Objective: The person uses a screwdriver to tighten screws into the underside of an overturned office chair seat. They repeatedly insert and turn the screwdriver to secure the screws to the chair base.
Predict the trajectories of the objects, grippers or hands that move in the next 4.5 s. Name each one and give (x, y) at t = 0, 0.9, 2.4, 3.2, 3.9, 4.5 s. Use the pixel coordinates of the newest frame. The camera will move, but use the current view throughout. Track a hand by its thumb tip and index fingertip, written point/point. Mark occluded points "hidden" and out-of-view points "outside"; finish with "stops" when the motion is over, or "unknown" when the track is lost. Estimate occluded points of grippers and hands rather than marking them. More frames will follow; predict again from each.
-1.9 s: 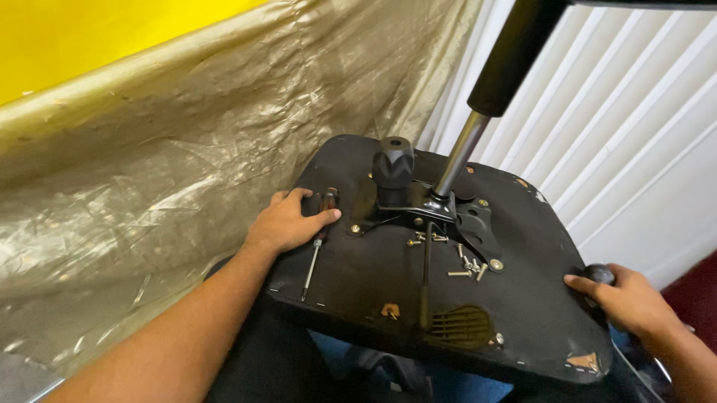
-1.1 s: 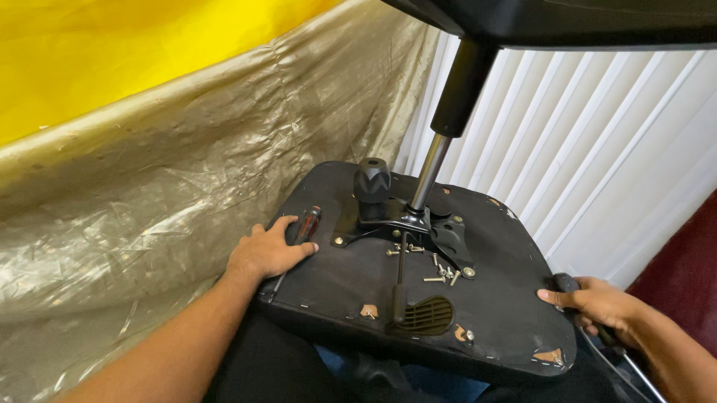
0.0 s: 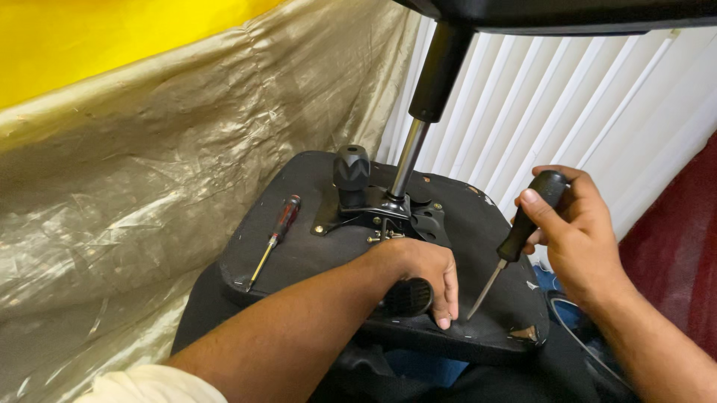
black-handled screwdriver: (513, 244) (502, 238) (501, 248) (506, 252) (510, 257) (508, 260)
right hand: (528, 195)/(535, 174) (515, 203)/(530, 160) (511, 217)/(532, 169) (519, 222)/(541, 177) (529, 230)/(553, 183) (511, 232)/(560, 190)

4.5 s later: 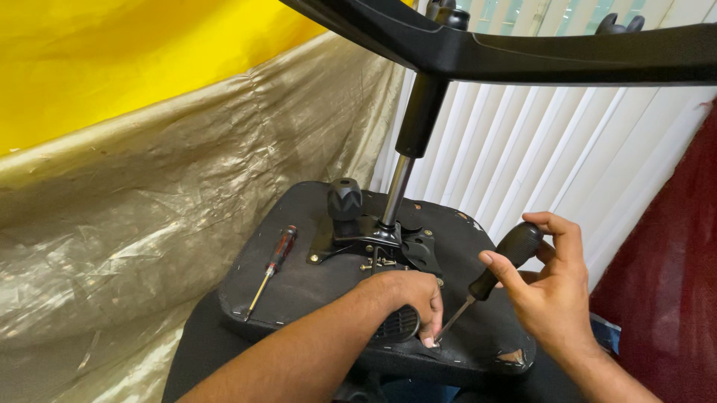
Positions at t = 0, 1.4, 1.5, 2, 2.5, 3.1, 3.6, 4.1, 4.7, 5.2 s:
black-handled screwdriver: (487, 282) (465, 269) (464, 268) (464, 269) (461, 275) (500, 261) (492, 269) (487, 276) (489, 279) (476, 278)
right hand: (488, 256)/(528, 218) (470, 239)/(470, 192) (471, 241)/(468, 193) (474, 228)/(468, 193) (458, 241)/(463, 194) (515, 228)/(530, 186) (511, 237)/(519, 203) (499, 246)/(510, 211) (499, 249)/(515, 215) (485, 262)/(498, 207)

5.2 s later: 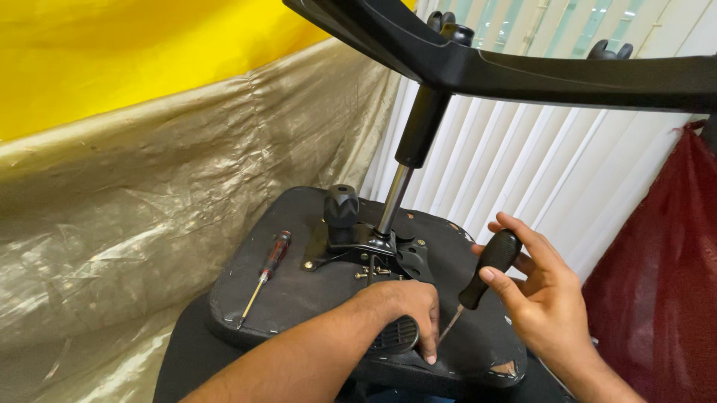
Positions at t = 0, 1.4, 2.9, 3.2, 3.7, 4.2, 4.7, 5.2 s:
black-handled screwdriver: (476, 289) (462, 285) (479, 287) stops
right hand: (485, 273)/(499, 219) (473, 252)/(463, 219) (494, 257)/(493, 215) (491, 256)/(496, 227) (486, 257)/(494, 222) (483, 271)/(497, 223) (487, 263)/(499, 220) (488, 263)/(499, 216)

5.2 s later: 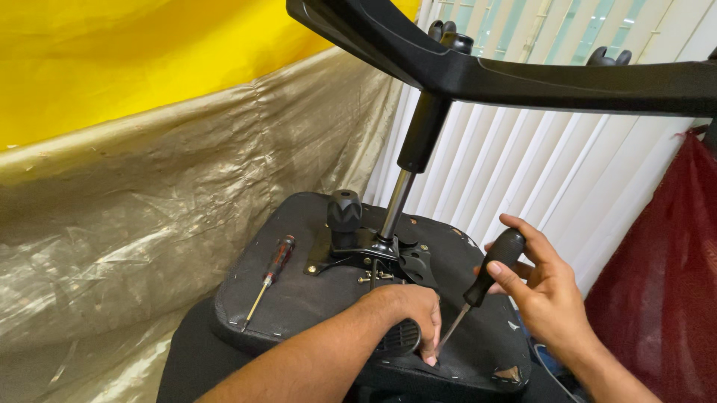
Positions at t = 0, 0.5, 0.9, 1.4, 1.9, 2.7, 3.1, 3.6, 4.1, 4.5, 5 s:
right hand: (490, 265)/(501, 219) (505, 260)/(510, 222) (493, 261)/(500, 224) (488, 261)/(496, 224) (480, 264)/(482, 226) (512, 251)/(509, 217) (514, 260)/(511, 225) (512, 260)/(514, 225) (502, 255)/(515, 227) (501, 255)/(516, 229) (499, 259)/(509, 228)

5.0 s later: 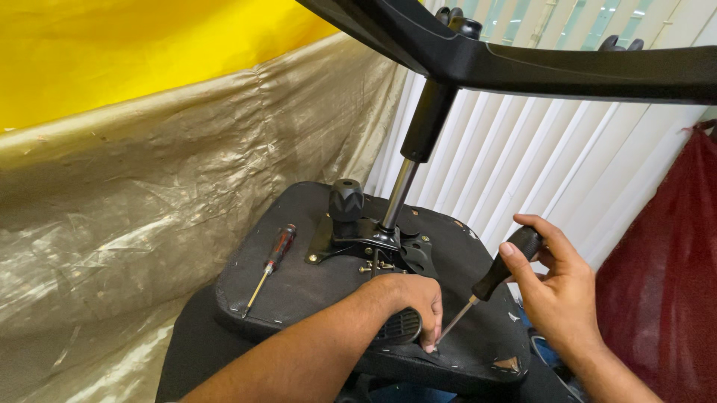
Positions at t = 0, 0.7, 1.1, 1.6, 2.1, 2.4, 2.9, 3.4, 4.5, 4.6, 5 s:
black-handled screwdriver: (487, 284) (470, 283) (470, 285) (473, 283) (478, 282) (476, 278) (474, 277) (478, 281) stops
left hand: (425, 351)/(432, 344) (430, 357)/(441, 349) (433, 359)/(440, 353) (435, 359)/(441, 351) (432, 356)/(444, 349) stops
right hand: (503, 251)/(514, 220) (491, 248)/(481, 211) (480, 258)/(480, 216) (497, 246)/(486, 213) (491, 248)/(495, 214) (502, 238)/(495, 201) (483, 234)/(490, 210) (486, 248)/(496, 217) (502, 239)/(506, 217) (507, 236)/(502, 212) (499, 243)/(497, 219)

